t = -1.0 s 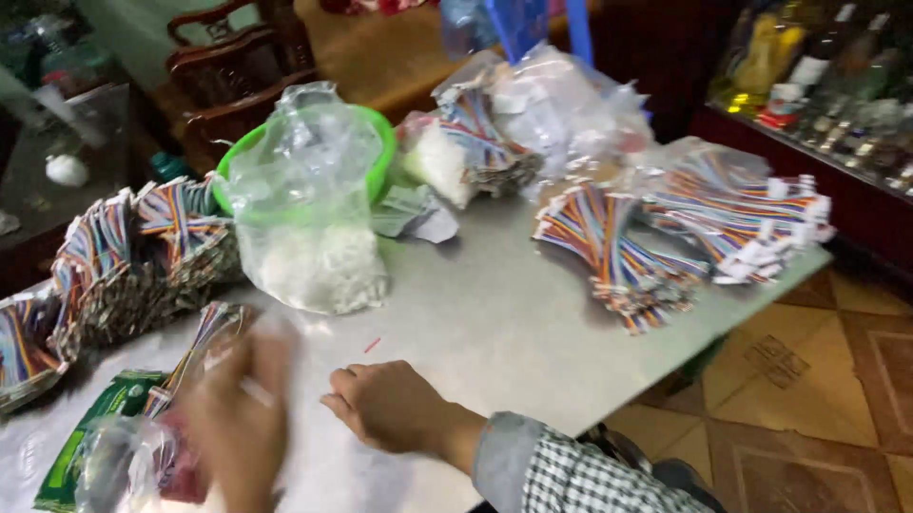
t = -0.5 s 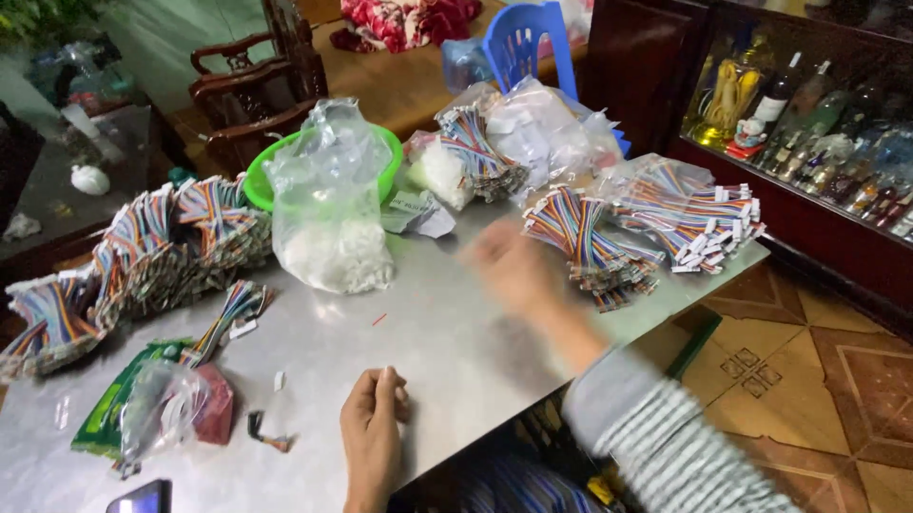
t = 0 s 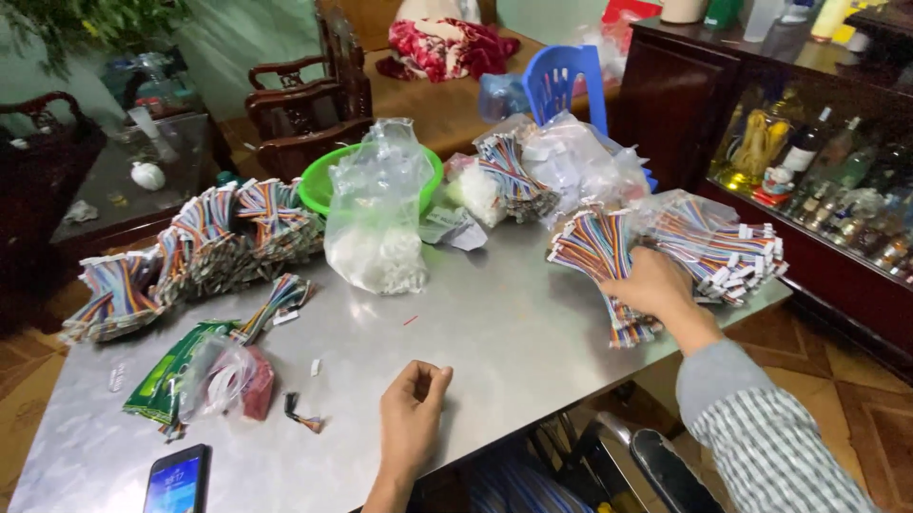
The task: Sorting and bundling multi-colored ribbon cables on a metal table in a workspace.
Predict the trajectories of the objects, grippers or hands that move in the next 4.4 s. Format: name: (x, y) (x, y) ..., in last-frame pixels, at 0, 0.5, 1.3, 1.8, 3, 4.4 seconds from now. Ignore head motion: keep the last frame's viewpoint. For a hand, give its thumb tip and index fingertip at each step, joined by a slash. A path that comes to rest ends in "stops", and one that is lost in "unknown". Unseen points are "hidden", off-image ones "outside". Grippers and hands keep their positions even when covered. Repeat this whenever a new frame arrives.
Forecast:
bundle of multicolored ribbon cables: (606, 268) (448, 377) (465, 402) (360, 429) (169, 252) (158, 262)
clear plastic bag of ribbon cables: (710, 248) (710, 248) (710, 248) (710, 248) (710, 248) (688, 244)
left hand: (446, 370)/(440, 392) (490, 364)/(488, 337) (513, 425)/(511, 400) (370, 460)/(405, 434) (191, 220)/(157, 208) (442, 376)/(433, 401)
right hand: (603, 286)/(631, 277) (471, 448)/(459, 358) (461, 461)/(453, 329) (391, 310)/(392, 319) (356, 378)/(372, 351) (674, 279)/(702, 202)

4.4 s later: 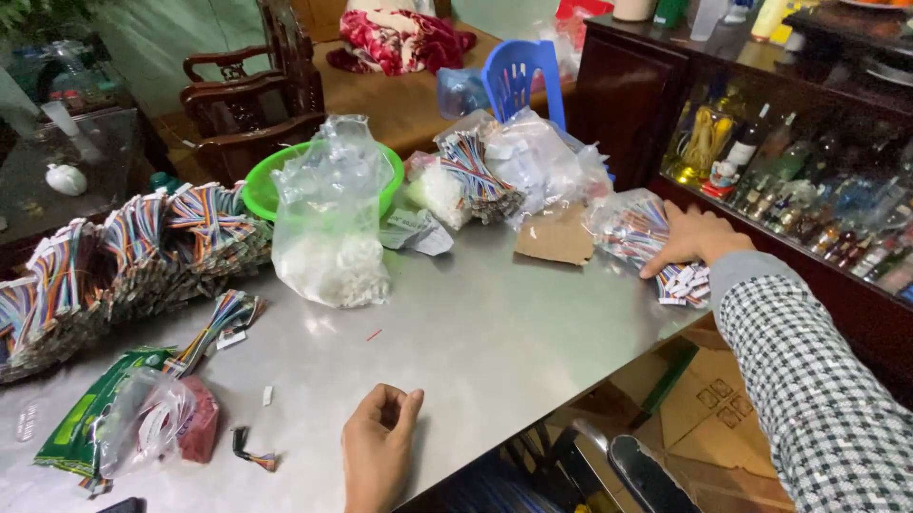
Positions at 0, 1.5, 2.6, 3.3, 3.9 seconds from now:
clear plastic bag of ribbon cables: (656, 242) hidden outside (16, 436) (16, 438)
right hand: (643, 276)/(666, 199) (389, 352)/(400, 381) (323, 430)/(328, 375) stops

